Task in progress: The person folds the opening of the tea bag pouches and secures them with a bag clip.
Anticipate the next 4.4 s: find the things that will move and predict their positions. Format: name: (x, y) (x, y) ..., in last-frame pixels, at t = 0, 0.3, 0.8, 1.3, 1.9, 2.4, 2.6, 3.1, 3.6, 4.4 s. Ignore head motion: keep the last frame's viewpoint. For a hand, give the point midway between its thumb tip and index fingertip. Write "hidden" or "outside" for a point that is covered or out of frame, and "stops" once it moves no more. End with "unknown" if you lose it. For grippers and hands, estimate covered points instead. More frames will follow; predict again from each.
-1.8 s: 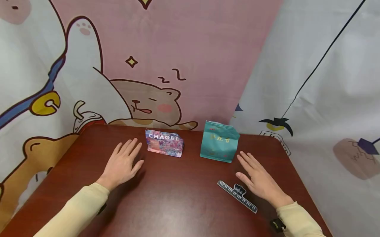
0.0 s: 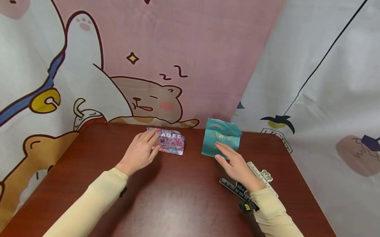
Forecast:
left hand: (163, 140) (166, 137) (169, 134) (174, 133) (175, 132) (177, 133) (178, 134) (180, 136) stops
right hand: (220, 150) (214, 150) (205, 147) (203, 145) (195, 142) (190, 140) (189, 139) (186, 139) stops

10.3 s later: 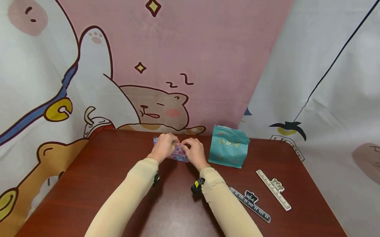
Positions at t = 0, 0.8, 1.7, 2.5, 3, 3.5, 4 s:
right hand: (184, 145) (188, 146) (191, 146) (191, 147) (191, 148) (189, 148) (188, 147)

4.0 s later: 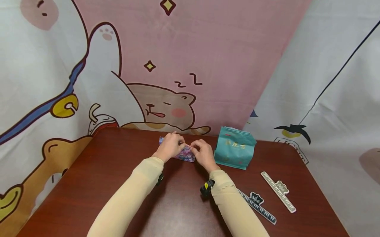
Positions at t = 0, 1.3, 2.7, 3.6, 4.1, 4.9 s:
right hand: (194, 147) (192, 147) (196, 149) (196, 148) (197, 149) (205, 154)

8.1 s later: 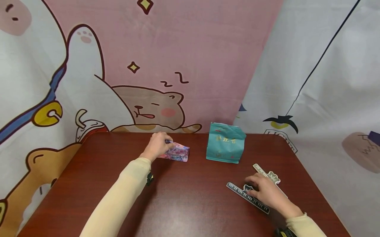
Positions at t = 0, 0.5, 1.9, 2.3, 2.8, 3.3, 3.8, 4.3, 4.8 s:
black piano-key bag clip: (248, 197) (249, 197) (244, 188) (240, 182) (236, 178) (231, 177) (226, 173) (222, 169) (218, 167)
right hand: (249, 188) (253, 192) (252, 187) (247, 179) (244, 175) (240, 172) (234, 168) (231, 166) (226, 163)

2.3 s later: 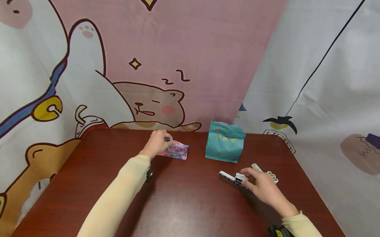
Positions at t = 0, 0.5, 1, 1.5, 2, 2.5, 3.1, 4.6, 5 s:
black piano-key bag clip: (239, 181) (235, 177) (230, 176) (225, 172) (222, 168) (218, 166) (213, 162) (202, 155) (201, 153)
right hand: (246, 178) (243, 174) (239, 171) (233, 168) (230, 165) (225, 162) (221, 159) (209, 151) (208, 150)

